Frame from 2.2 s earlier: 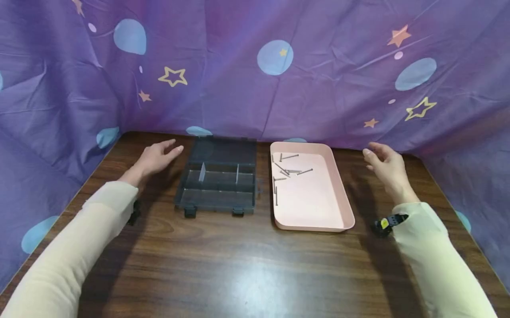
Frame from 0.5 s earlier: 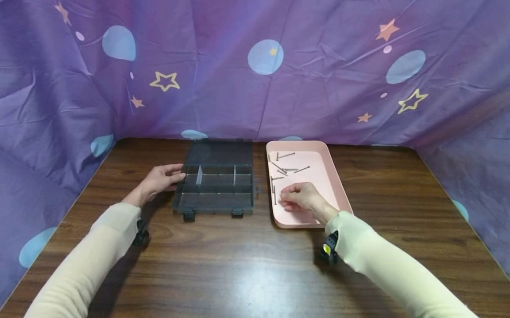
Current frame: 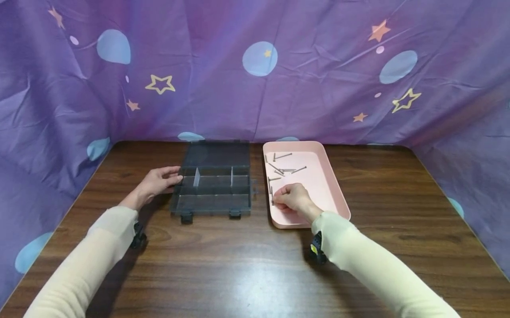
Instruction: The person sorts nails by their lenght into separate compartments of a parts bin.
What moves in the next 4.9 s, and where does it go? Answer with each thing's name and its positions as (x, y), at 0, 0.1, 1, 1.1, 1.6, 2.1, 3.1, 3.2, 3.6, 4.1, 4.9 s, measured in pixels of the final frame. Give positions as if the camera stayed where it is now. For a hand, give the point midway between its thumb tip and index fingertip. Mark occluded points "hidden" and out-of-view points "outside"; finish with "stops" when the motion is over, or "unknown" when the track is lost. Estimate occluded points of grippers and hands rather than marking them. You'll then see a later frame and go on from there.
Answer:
long silver nail: (272, 195) (272, 195) (273, 196) (273, 196) (273, 196) (274, 196) (276, 189) (277, 189) (278, 188) (278, 188) (256, 177)
right hand: (281, 199) (280, 199) (284, 202) (285, 202) (286, 202) (287, 202) (284, 197) (285, 197) (285, 195) (284, 194) (265, 188)

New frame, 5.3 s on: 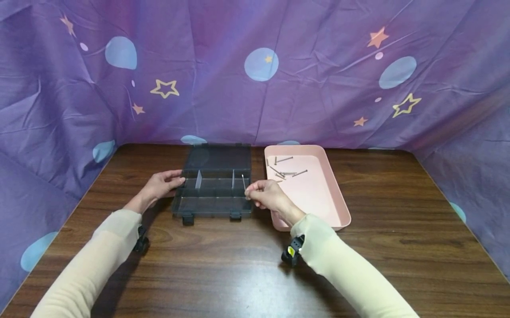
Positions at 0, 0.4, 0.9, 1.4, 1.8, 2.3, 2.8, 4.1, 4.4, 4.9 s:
long silver nail: (244, 183) (233, 188) (230, 193) (230, 196) (228, 203) (227, 199) (234, 198) stops
right hand: (254, 194) (246, 198) (244, 202) (244, 203) (244, 203) (245, 199) (265, 183) (283, 190) stops

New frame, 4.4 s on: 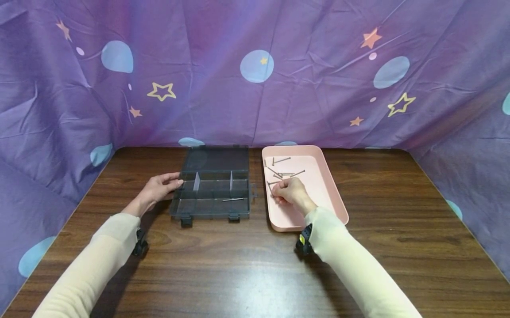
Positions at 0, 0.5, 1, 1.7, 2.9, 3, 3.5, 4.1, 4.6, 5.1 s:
long silver nail: (270, 188) (270, 188) (270, 188) (270, 188) (272, 183) (272, 183) (274, 181) (276, 180) (275, 178) (265, 174)
right hand: (280, 192) (279, 193) (280, 196) (282, 196) (281, 193) (281, 193) (282, 192) (284, 190) (283, 187) (273, 184)

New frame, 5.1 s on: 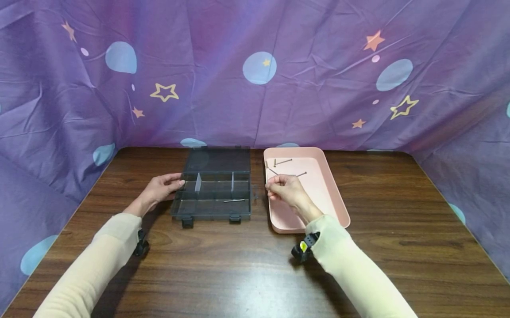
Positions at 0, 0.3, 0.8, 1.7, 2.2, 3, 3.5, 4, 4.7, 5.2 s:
long silver nail: (266, 176) (255, 176) (241, 184) (235, 195) (230, 208) stops
right hand: (274, 186) (264, 187) (253, 194) (248, 202) (250, 199) (289, 165) (308, 160) (312, 164) (311, 169) (311, 171)

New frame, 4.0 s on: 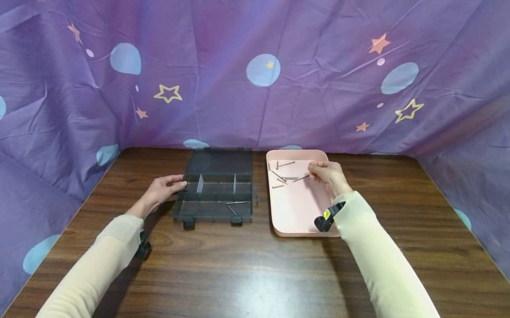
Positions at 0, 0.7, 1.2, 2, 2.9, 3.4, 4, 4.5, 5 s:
right hand: (315, 166) (314, 172) (314, 174) stops

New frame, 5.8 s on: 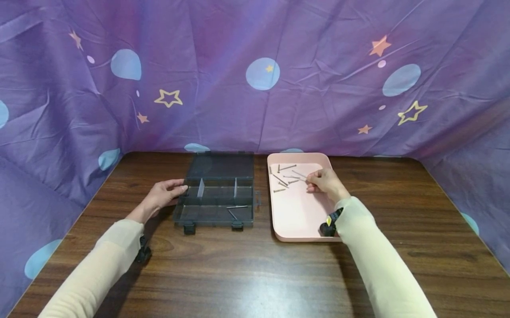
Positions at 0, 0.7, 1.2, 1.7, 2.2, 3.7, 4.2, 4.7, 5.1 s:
long silver nail: (300, 175) (296, 169) (274, 166) (252, 177) (236, 194) hidden hidden hidden hidden
right hand: (314, 179) (309, 173) (290, 171) (269, 180) (255, 197) (287, 165) (300, 161) (302, 163) (298, 170)

